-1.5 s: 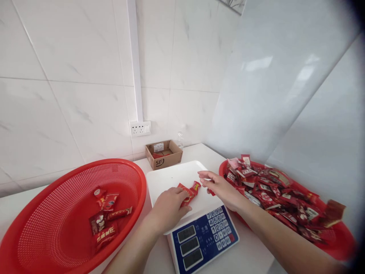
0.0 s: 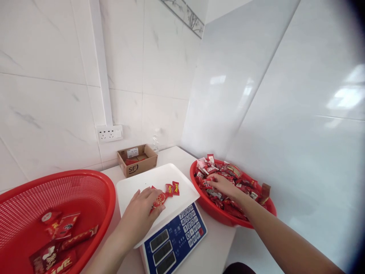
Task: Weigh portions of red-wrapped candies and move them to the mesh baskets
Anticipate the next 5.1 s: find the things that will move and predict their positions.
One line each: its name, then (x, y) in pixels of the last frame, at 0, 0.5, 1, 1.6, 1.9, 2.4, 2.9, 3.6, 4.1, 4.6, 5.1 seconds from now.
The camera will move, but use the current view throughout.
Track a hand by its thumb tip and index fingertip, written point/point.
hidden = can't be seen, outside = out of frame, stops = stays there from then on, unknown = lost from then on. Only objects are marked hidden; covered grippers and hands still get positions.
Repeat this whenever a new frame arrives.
red candy packet with black and white lettering: (209, 183) (209, 181) (191, 174) (185, 178) (161, 197) (173, 198) (183, 198) (178, 201) (174, 206) stops
plain red square candy packet: hidden (200, 178) (186, 184) (158, 206) (158, 206) (158, 206) (158, 206) (158, 206) (158, 206) (158, 206) (157, 200)
red candy packet with round gold print: (159, 199) (159, 199) (159, 199) (159, 199) (142, 192) (138, 189) (144, 193) (144, 193) (140, 194) stops
left hand: (160, 203)/(164, 195) (160, 205)/(164, 195) (158, 211)/(161, 196) (163, 209)/(161, 189) (159, 198)/(161, 187) (147, 191)/(147, 182) (158, 207)/(158, 198) (160, 215)/(157, 193) (154, 199)/(154, 185) (163, 217)/(166, 198) (159, 205)/(162, 187)
right hand: (207, 185)/(205, 180) (209, 187)/(205, 177) (184, 178)/(185, 173) (179, 184)/(181, 181) (163, 207)/(160, 188) (167, 201)/(164, 188) (185, 201)/(186, 207) (178, 197)/(179, 184) (183, 198)/(182, 186) (211, 203)/(211, 192) (211, 204)/(210, 196)

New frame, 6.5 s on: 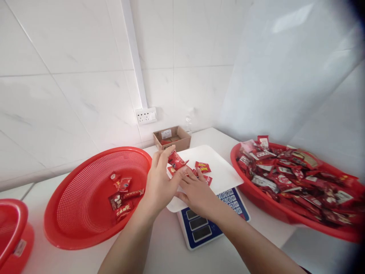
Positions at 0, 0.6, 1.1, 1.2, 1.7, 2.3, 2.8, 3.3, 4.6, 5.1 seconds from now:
plain red square candy packet: (177, 161) (176, 159) (178, 160) (179, 161) (223, 206) (287, 197) (291, 200) (294, 201) (293, 203) (297, 206)
left hand: (180, 166)/(175, 147) (180, 165)/(175, 147) (181, 166)/(177, 148) (182, 167)/(177, 148) (229, 229)/(238, 189) (191, 176)/(191, 165) (221, 180)/(209, 163) (218, 184)/(211, 171) (121, 208)/(113, 189) unknown
right hand: (173, 193)/(172, 177) (185, 189)/(183, 174) (208, 188)/(206, 174) (207, 189)/(204, 175) (227, 202)/(215, 178) (276, 191)/(272, 181) (278, 195)/(268, 183) (282, 197)/(269, 183) (277, 201)/(269, 183) (278, 202)/(270, 184)

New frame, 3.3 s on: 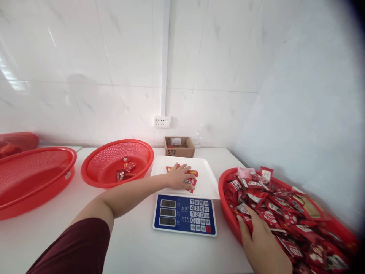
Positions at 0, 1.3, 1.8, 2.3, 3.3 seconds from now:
red mesh basket: (117, 163) (117, 163) hidden hidden (29, 208)
plain red square candy packet: (245, 219) (249, 225) stops
left hand: (195, 189)/(196, 179) (122, 176)/(122, 163) unknown

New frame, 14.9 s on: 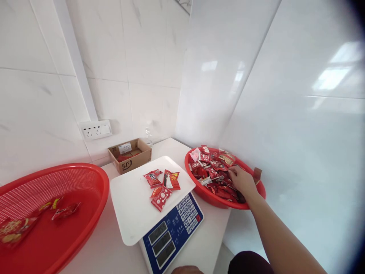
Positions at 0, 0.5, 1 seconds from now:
right hand: (230, 170)/(228, 170) (217, 180)/(219, 179) (220, 183)/(220, 178)

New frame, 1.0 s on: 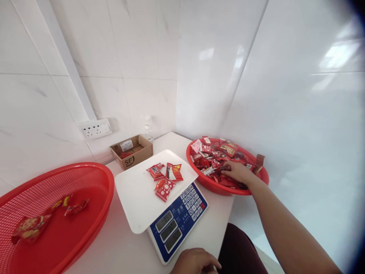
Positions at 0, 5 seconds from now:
left hand: outside/(222, 269) (172, 174)/(164, 160)
right hand: (223, 172)/(222, 167) (217, 178)/(211, 172)

